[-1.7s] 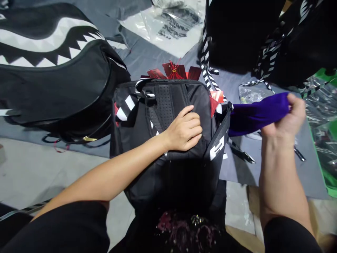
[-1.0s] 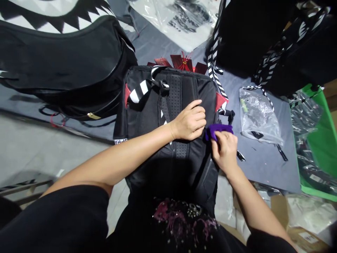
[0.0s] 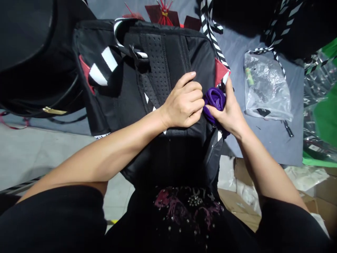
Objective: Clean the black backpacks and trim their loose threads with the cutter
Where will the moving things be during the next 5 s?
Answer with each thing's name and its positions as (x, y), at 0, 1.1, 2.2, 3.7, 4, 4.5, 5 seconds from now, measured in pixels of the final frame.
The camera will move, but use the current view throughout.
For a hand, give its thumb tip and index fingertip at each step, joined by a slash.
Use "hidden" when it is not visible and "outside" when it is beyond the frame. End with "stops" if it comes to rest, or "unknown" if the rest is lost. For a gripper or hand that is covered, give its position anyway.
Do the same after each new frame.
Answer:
black backpack with striped straps: (155, 102) (160, 97) (163, 95) (161, 126) (164, 121) (164, 110) (164, 109)
purple cloth: hidden (213, 104) (214, 109) (246, 126) (254, 111) (257, 121) (220, 93)
left hand: (205, 109)/(197, 111) (203, 110)/(199, 111) (203, 109)/(197, 109) (196, 107)/(202, 105) stops

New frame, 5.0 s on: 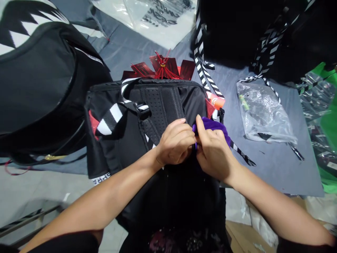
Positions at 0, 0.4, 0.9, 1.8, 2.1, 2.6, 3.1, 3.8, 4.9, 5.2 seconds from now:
black backpack with striped straps: (157, 151) (159, 152) (156, 149) (166, 171) hidden outside (193, 237) (186, 209) (183, 200) (178, 202)
purple cloth: (213, 129) (213, 132) (211, 130) (220, 158) (265, 212) (274, 223) (225, 180) (213, 154) (209, 148) (203, 147)
left hand: (191, 145)/(196, 145) (192, 144)/(198, 144) (193, 143)/(198, 143) (199, 147)/(191, 133) unknown
right hand: (203, 150)/(199, 120) (208, 150)/(204, 120) (209, 151)/(209, 123) (216, 170)/(217, 155) (242, 224)/(252, 226) (251, 227)/(241, 219) (213, 192)/(209, 188) (204, 169)/(201, 166) (198, 176)/(193, 170) (188, 184)/(187, 168)

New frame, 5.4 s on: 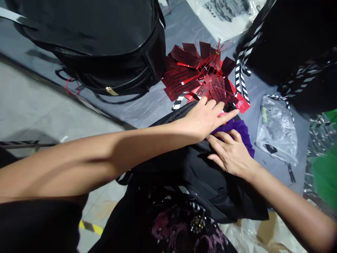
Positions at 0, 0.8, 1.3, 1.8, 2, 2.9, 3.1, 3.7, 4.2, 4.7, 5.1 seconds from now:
black backpack with striped straps: (197, 167) (193, 165) (190, 163) (191, 161) (192, 161) (191, 161) (191, 160) (191, 160) (189, 159) (196, 162) (201, 176)
purple cloth: (237, 131) (231, 129) (233, 129) (234, 129) (234, 129) (230, 130) (232, 132) (232, 130) (233, 129) (237, 131) (237, 141)
left hand: (211, 126)/(237, 111) (214, 127)/(238, 110) (213, 126)/(237, 111) (214, 125)/(235, 112) (214, 126)/(236, 111) (215, 127)/(240, 109) (215, 132)/(246, 113) (219, 129)/(239, 113) (218, 129)/(239, 114) (216, 127)/(238, 114) (194, 133)/(227, 103)
right hand: (211, 156)/(210, 143) (212, 152)/(210, 142) (215, 153)/(214, 144) (213, 154)/(210, 144) (213, 152)/(210, 143) (214, 152)/(210, 143) (219, 153)/(214, 145) (214, 154)/(212, 144) (215, 152)/(211, 143) (213, 151)/(211, 143) (203, 152)/(204, 142)

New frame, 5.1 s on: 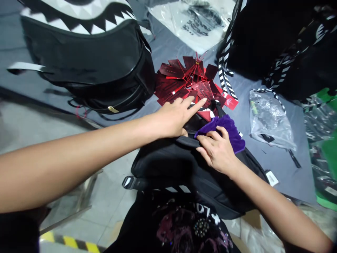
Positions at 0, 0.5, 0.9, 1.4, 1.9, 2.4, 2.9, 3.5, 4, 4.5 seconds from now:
black backpack with striped straps: (197, 169) (206, 172) (207, 172) (201, 169) (195, 169) (192, 168) (192, 166) (189, 167) stops
purple cloth: (224, 131) (217, 129) stops
left hand: (186, 133)/(208, 101) (178, 129)/(198, 102) (172, 127)/(189, 97) (173, 124)/(190, 97) (173, 125)/(190, 98) (173, 124)/(190, 98) (176, 125)/(190, 98) stops
right hand: (196, 147)/(196, 138) (191, 146)/(190, 138) (192, 146)/(190, 139) (175, 145)/(178, 135) (173, 144)/(176, 132) (188, 138)/(183, 132) (177, 142)/(179, 134) (175, 142)/(179, 129) stops

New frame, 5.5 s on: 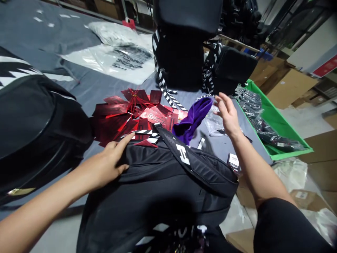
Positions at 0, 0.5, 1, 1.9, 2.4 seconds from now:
black backpack with striped straps: (162, 192) (166, 189) (165, 193) (162, 201) (160, 193)
purple cloth: (194, 119) (189, 127) stops
right hand: (221, 103)/(218, 98) (223, 134)/(221, 133) (232, 135)/(229, 135) (151, 162)/(150, 165) (147, 164)/(148, 169)

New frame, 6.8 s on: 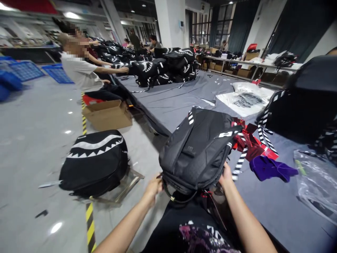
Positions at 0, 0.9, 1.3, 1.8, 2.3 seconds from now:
black shark-mouth backpack: (196, 151) (229, 169) (235, 168) (234, 170) (228, 164)
left hand: (159, 165)/(164, 165) (228, 208)/(233, 205) (275, 171)/(268, 167) (260, 153)/(250, 148) (257, 167)/(249, 165)
right hand: (217, 158)/(212, 160) (269, 197)/(268, 186) (246, 188)/(244, 191) (260, 184)/(264, 181) (259, 183)/(263, 179)

